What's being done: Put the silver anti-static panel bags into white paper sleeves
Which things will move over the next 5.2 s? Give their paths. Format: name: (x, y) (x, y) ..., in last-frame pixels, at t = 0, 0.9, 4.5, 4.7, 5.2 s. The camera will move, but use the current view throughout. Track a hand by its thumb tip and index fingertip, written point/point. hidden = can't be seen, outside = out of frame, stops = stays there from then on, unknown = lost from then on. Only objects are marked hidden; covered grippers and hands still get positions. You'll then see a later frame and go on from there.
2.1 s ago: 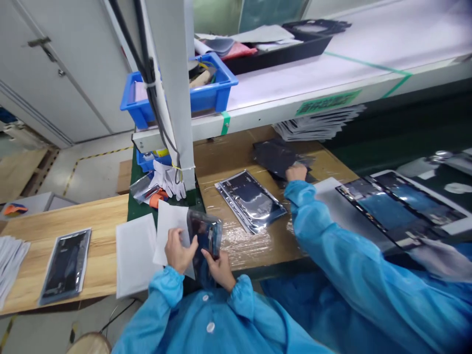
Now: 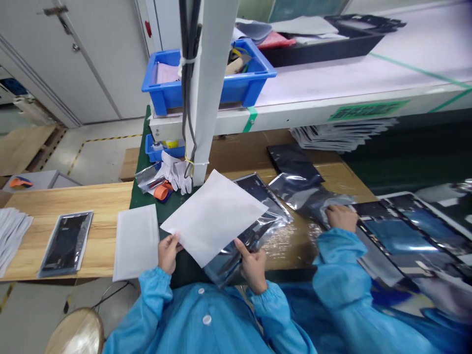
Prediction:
silver anti-static panel bag: (235, 251) (237, 233) hidden hidden hidden
white paper sleeve: (214, 216) (211, 213) (214, 215) (217, 217) (199, 222)
left hand: (181, 233)/(182, 237) (210, 250)/(199, 252) unknown
right hand: (236, 238)/(237, 241) (224, 238)/(223, 243) (218, 229)/(221, 234) (222, 224)/(224, 231) (197, 230)/(203, 240)

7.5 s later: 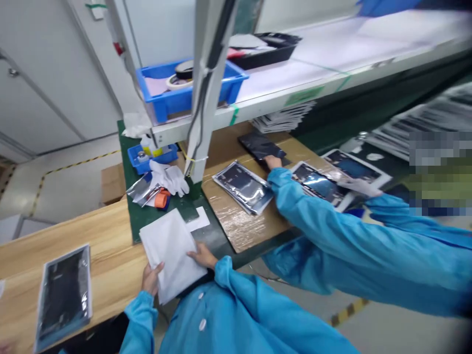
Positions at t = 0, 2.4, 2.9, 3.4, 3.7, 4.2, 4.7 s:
silver anti-static panel bag: (243, 187) (243, 187) (243, 187) (243, 187) (235, 220) stops
left hand: (164, 261)/(159, 256) outside unknown

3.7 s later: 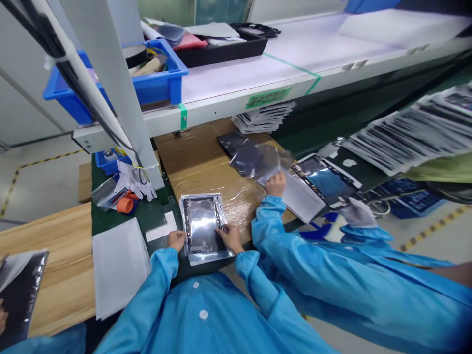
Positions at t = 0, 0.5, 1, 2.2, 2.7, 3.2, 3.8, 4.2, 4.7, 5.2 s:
silver anti-static panel bag: (205, 227) (206, 226) (207, 230) (244, 239) (233, 251) (234, 253) (222, 237) (225, 232) (222, 227) (212, 228)
white paper sleeve: hidden hidden hidden (201, 193) (194, 201) (193, 198) (195, 206) (197, 212) (187, 202) (183, 201)
left hand: (188, 233)/(186, 235) (193, 225)/(191, 229) (194, 229)/(192, 227) (197, 202)/(199, 203) (205, 211)/(208, 211) (198, 218)/(199, 219) (184, 234)/(187, 230) (196, 250)/(200, 251) (206, 210)/(203, 201) (195, 209)/(196, 197)

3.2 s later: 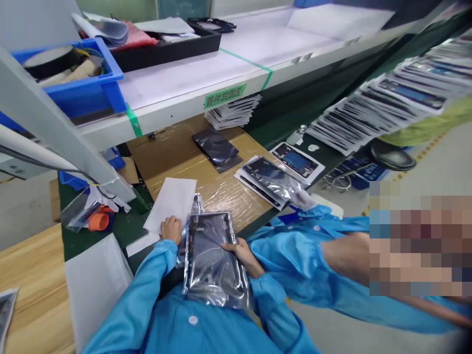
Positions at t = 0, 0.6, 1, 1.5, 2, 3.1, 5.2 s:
silver anti-static panel bag: (214, 258) (202, 242) (205, 236) (198, 233) (188, 236) (215, 234) hidden
white paper sleeve: (172, 205) (175, 212) (177, 219) (161, 213) (156, 213) (188, 202) (203, 216)
left hand: (178, 224)/(181, 225) (167, 243)/(170, 238) (179, 259)/(183, 260) (182, 218)/(177, 209) (170, 219)/(169, 207) (166, 238)/(167, 245) (145, 230)/(146, 229)
right hand: (222, 245)/(225, 246) (213, 232)/(217, 233) (205, 226)/(207, 229) (190, 239)/(189, 239) (185, 246)/(182, 249) (211, 223)/(214, 224) (210, 220)/(212, 218)

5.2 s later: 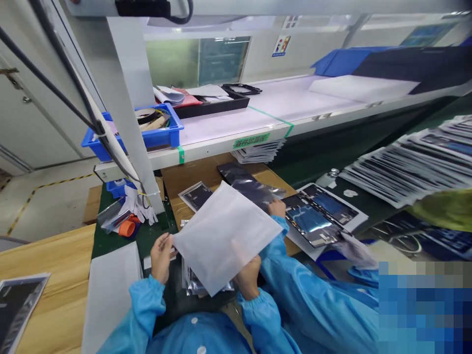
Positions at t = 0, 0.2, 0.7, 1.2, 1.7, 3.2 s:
white paper sleeve: (226, 237) (222, 240) (216, 245) (185, 285) (125, 298) (62, 325)
stack of white paper sleeves: (114, 295) (114, 295) (114, 295) (114, 295) (107, 309) (38, 337)
silver anti-static panel bag: (18, 313) (18, 313) (18, 313) (18, 313) (18, 313) outside
left hand: (173, 238)/(171, 238) (171, 240)/(172, 243) (186, 271)/(192, 268) (170, 287)/(170, 285) (97, 307)/(95, 301) outside

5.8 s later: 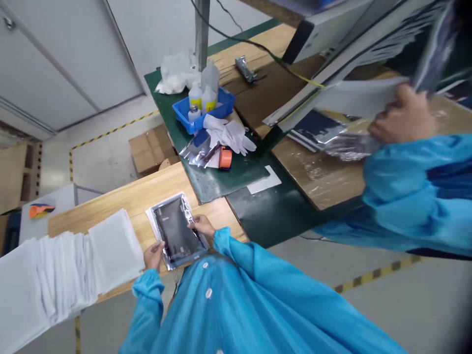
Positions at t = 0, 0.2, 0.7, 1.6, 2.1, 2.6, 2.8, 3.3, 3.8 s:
silver anti-static panel bag: (178, 230) (179, 231) (179, 231) (201, 212) (224, 216) (219, 235) (215, 238) (209, 238) (200, 244)
white paper sleeve: hidden hidden hidden (169, 228) (165, 217) stops
right hand: (187, 226)/(190, 223) (189, 226)/(189, 223) (191, 227)/(193, 225) (210, 213)/(211, 211) (232, 215)/(234, 213) (224, 227)/(229, 227) (218, 229)/(220, 227) (210, 227)/(210, 224) (204, 226)/(204, 229)

